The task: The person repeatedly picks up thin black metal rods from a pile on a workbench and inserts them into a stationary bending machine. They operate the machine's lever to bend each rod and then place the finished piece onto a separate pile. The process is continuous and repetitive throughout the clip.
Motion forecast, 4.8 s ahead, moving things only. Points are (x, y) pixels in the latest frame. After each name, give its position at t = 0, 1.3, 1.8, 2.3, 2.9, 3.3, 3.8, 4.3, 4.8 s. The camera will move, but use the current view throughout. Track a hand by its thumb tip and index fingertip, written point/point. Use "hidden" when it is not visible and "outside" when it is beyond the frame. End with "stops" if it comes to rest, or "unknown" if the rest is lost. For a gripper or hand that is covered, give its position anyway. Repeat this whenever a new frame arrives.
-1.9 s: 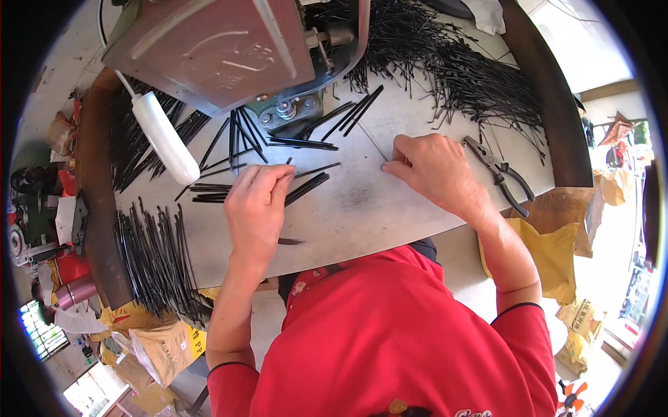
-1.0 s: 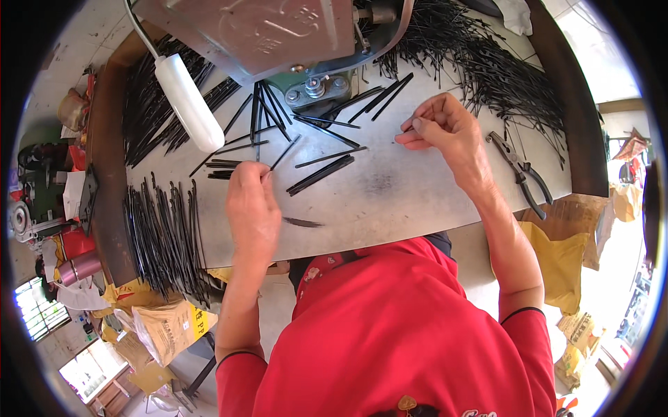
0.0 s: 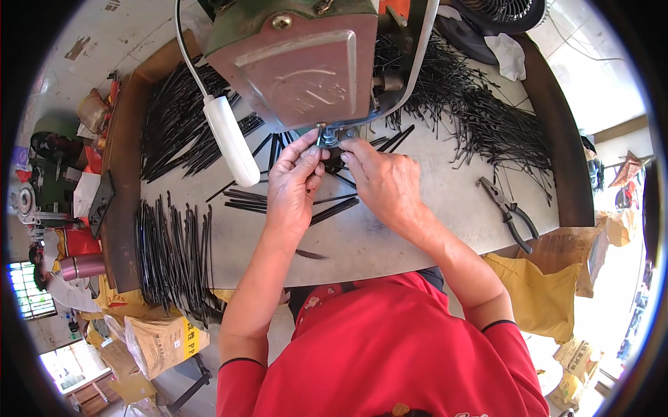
short black metal strut: (315, 149) (319, 150) (319, 150) (320, 149) (320, 149) (320, 150) (338, 179) (357, 209) (358, 202)
left hand: (316, 150)/(316, 134) (319, 149)/(322, 136) (320, 151)/(322, 136) (321, 149)/(322, 134) (320, 149)/(322, 135) (321, 150)/(323, 137) (315, 147)/(319, 137) (346, 175)/(343, 168) (340, 205)/(335, 195)
right hand: (349, 158)/(354, 150) (349, 160)/(350, 148) (351, 161)/(350, 149) (349, 161)/(350, 149) (348, 163)/(350, 149) (352, 163)/(350, 148) (349, 154)/(350, 149) (369, 186)/(364, 182) (384, 200)/(378, 184)

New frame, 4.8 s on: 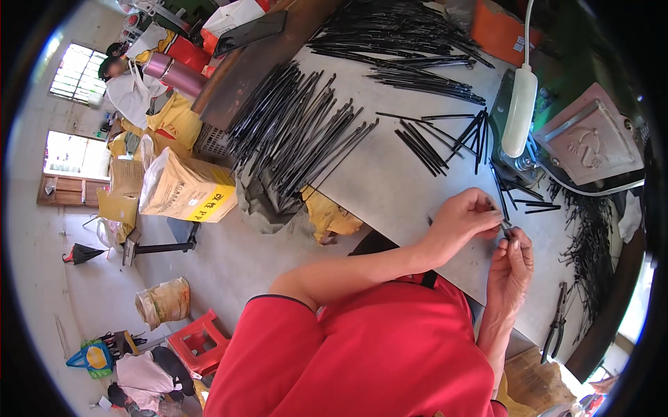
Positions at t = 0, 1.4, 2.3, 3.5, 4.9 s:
short black metal strut: (503, 226) hidden (516, 192) (517, 190) (527, 182)
long black channel rib: hidden (430, 82) (473, 188) (485, 198) (491, 199)
left hand: (495, 218)/(493, 206) (425, 92)/(430, 83) (507, 157)/(506, 148) (514, 164)/(515, 156) (495, 201)/(493, 187)
right hand: (519, 241)/(520, 225) (517, 255)/(523, 251) (521, 179)/(513, 175) (521, 179)/(518, 179) (524, 182)/(515, 180)

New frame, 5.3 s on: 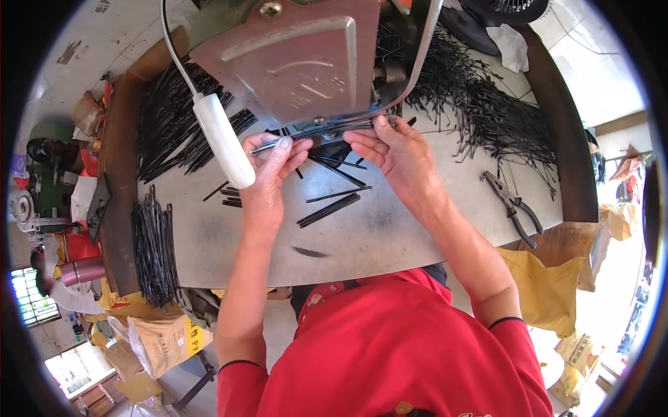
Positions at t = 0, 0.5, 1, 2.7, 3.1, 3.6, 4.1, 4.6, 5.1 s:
long black channel rib: (313, 132) (319, 128) (299, 125) (321, 194) (326, 196) (319, 196) (349, 205) (346, 207) (354, 192)
long thin black rod: hidden hidden hidden (371, 209) (373, 208) (386, 194) (380, 205) (390, 200) (377, 194)
left hand: (287, 142)/(277, 138) (294, 137)/(288, 136) (276, 131)/(270, 124) (326, 136)/(323, 130) (325, 134)/(322, 129) (324, 132)/(321, 133) (335, 154)/(325, 158) (333, 155)/(323, 158) (334, 136)/(321, 143)
right hand: (383, 116)/(370, 120) (383, 116)/(370, 119) (378, 106)/(372, 112) (340, 138)/(337, 144) (340, 135)/(334, 140) (338, 133)/(336, 140) (354, 154)/(346, 157) (356, 151)/(345, 155) (347, 142)/(338, 149)

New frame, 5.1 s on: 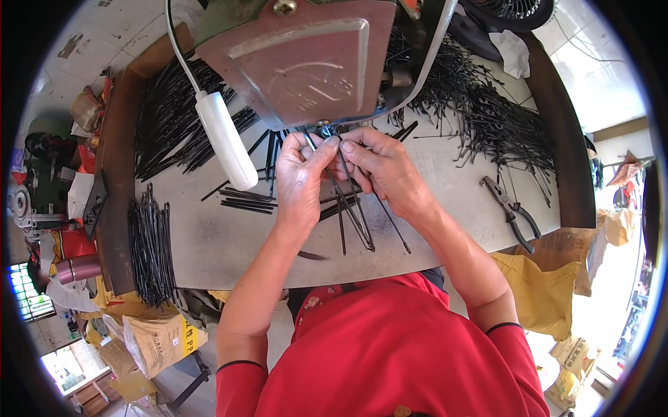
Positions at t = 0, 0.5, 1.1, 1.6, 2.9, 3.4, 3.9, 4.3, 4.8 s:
long black channel rib: (353, 195) (349, 198) (293, 245) (180, 249) stops
long thin black rod: (377, 198) (376, 200) (366, 232) hidden hidden hidden hidden hidden hidden
thin hooked wire: hidden hidden (444, 138) (424, 150) (354, 159) (339, 146) (340, 145) hidden hidden
short black metal strut: hidden hidden hidden (273, 188) (303, 148) (314, 146) (318, 148) stops
left hand: (335, 139)/(322, 146) (332, 138)/(319, 145) (296, 174)/(282, 175) (254, 207)/(252, 195) (304, 158)/(301, 140) (314, 149)/(318, 132) (316, 147)/(321, 133) (320, 155)/(324, 139) (320, 148)/(322, 133)
right hand: (349, 145)/(339, 152) (346, 146)/(339, 155) (343, 173)/(331, 176) (434, 146)/(439, 144) (349, 161)/(349, 157) (350, 154)/(353, 144) (351, 154)/(352, 144) (358, 164)/(354, 151) (353, 152)/(353, 143)

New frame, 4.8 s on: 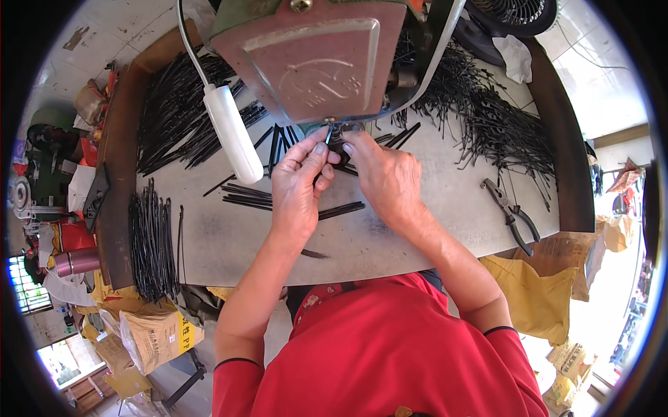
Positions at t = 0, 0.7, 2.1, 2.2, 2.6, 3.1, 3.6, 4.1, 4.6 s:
thin hooked wire: hidden hidden (365, 232) (356, 230) (358, 151) hidden hidden hidden hidden
short black metal strut: (324, 149) (326, 137) hidden hidden (372, 166) (354, 161) (355, 160) (351, 159) (352, 147)
long black channel rib: hidden hidden (220, 134) (222, 133) (282, 183) (319, 193) (319, 193) (327, 192) (338, 198)
left hand: (324, 146)/(326, 131) (322, 144)/(327, 129) (241, 122)/(242, 114) (240, 121)/(240, 115) (308, 134)/(301, 122) (324, 142)/(323, 131) (324, 141)/(324, 131) (329, 145)/(329, 132) (333, 178)/(332, 170)
right hand: (357, 151)/(356, 143) (357, 151)/(357, 143) (383, 233)/(380, 228) (377, 227)/(372, 222) (365, 152)/(358, 160) (350, 146)/(344, 150) (349, 145)/(341, 146) (345, 148)/(342, 151) (345, 147)/(347, 145)

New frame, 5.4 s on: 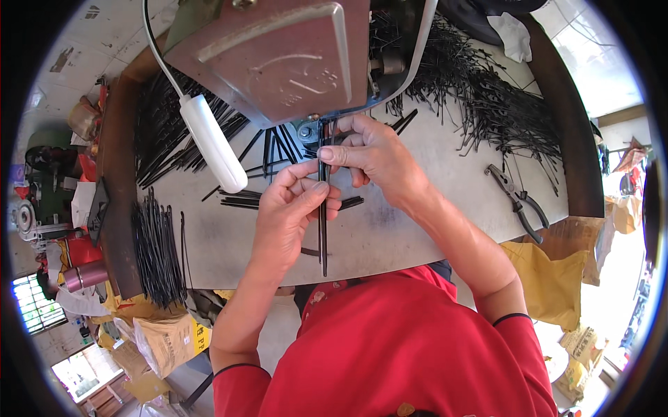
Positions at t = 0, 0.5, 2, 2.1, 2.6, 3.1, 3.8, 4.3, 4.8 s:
long black channel rib: (323, 196) (333, 145) (314, 123) (314, 123) (316, 124) (315, 120) (312, 121) (273, 193) (289, 203)
left hand: (323, 184)/(321, 169) (298, 174)/(289, 155) (289, 137)/(277, 137) (288, 136)/(278, 135) (287, 141)/(279, 139) (287, 137)/(278, 137) (276, 131)/(262, 120) (241, 135)/(250, 128) (272, 147)/(278, 143)
right hand: (323, 151)/(328, 138) (366, 125)/(359, 130) (383, 109)/(369, 110) (383, 110)/(369, 111) (382, 111)/(368, 110) (381, 110)/(368, 111) (376, 92)/(367, 100) (495, 149)/(496, 145) (505, 137)/(501, 125)

